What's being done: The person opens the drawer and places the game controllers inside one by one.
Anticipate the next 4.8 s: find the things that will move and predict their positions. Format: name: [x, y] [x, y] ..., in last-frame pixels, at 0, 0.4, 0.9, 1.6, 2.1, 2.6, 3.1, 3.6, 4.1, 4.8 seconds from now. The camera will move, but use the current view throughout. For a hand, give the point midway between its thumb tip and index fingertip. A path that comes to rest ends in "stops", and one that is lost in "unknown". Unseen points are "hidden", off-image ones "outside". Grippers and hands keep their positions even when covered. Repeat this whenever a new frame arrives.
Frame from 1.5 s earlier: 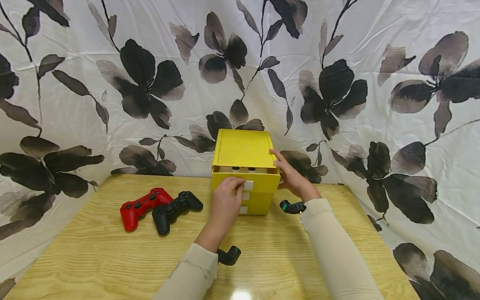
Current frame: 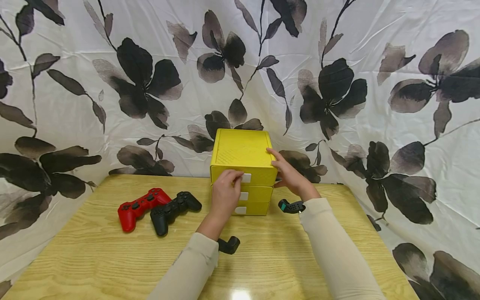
left hand: [236, 174] [235, 174] [233, 176] [230, 188] [231, 191] [233, 191] [234, 192] [234, 192] [234, 193] [233, 197]

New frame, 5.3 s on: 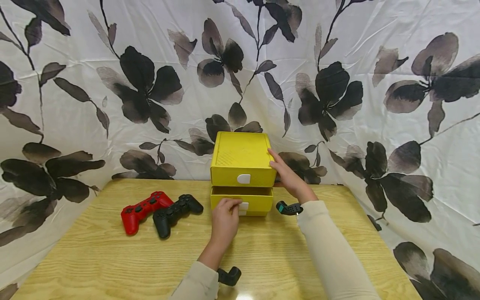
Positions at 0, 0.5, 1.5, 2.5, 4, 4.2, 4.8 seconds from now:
yellow middle drawer with white tab: [243, 204] [243, 207] [242, 213] stops
left hand: [234, 202] [234, 206] [233, 214] [225, 217] [189, 211] [186, 209] [179, 206]

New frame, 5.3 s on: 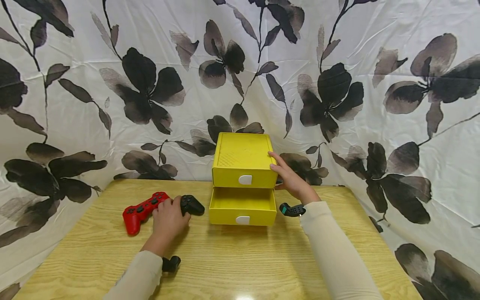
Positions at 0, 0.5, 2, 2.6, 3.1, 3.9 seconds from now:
black game controller: [184, 208] [184, 207] [184, 207] [182, 202] [181, 196] [180, 188]
left hand: [178, 204] [178, 205] [176, 209] [177, 203] [175, 196] [173, 186]

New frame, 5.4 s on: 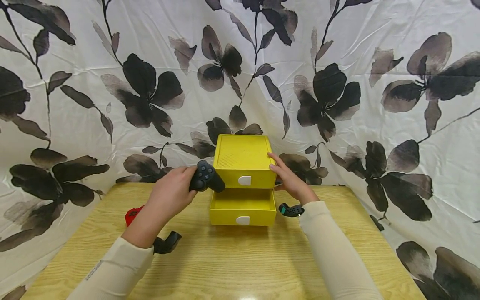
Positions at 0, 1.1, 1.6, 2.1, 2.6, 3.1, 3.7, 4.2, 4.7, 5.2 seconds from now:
black game controller: [196, 179] [217, 180] [225, 180] [231, 182] [238, 183] [244, 189] [247, 193] [247, 197] [247, 201] [247, 203]
left hand: [190, 178] [211, 180] [220, 179] [227, 180] [232, 182] [237, 186] [240, 191] [239, 195] [239, 201] [239, 203]

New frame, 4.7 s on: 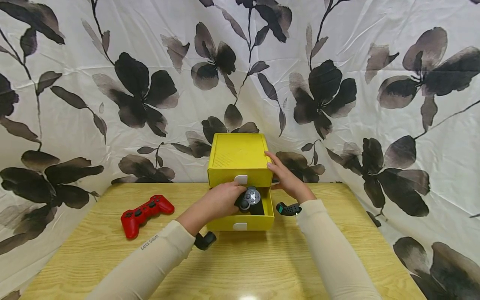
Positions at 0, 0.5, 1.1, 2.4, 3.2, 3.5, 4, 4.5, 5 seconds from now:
left hand: [235, 200] [235, 203] [237, 207] [237, 202] [232, 199] [231, 205] [230, 217] [231, 225] [233, 226]

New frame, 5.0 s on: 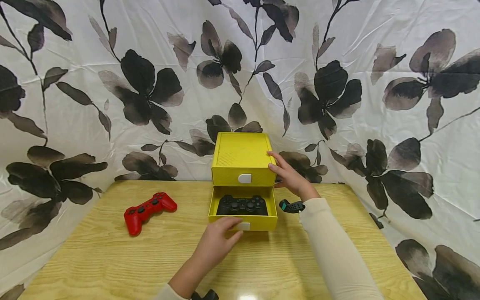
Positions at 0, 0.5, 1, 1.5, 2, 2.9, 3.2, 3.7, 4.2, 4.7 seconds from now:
yellow middle drawer with white tab: [243, 221] [243, 222] [244, 220] [244, 215] [245, 208] [245, 198] stops
left hand: [236, 225] [237, 225] [237, 222] [238, 216] [238, 209] [237, 197] [237, 195] [237, 193] [234, 194] [230, 198]

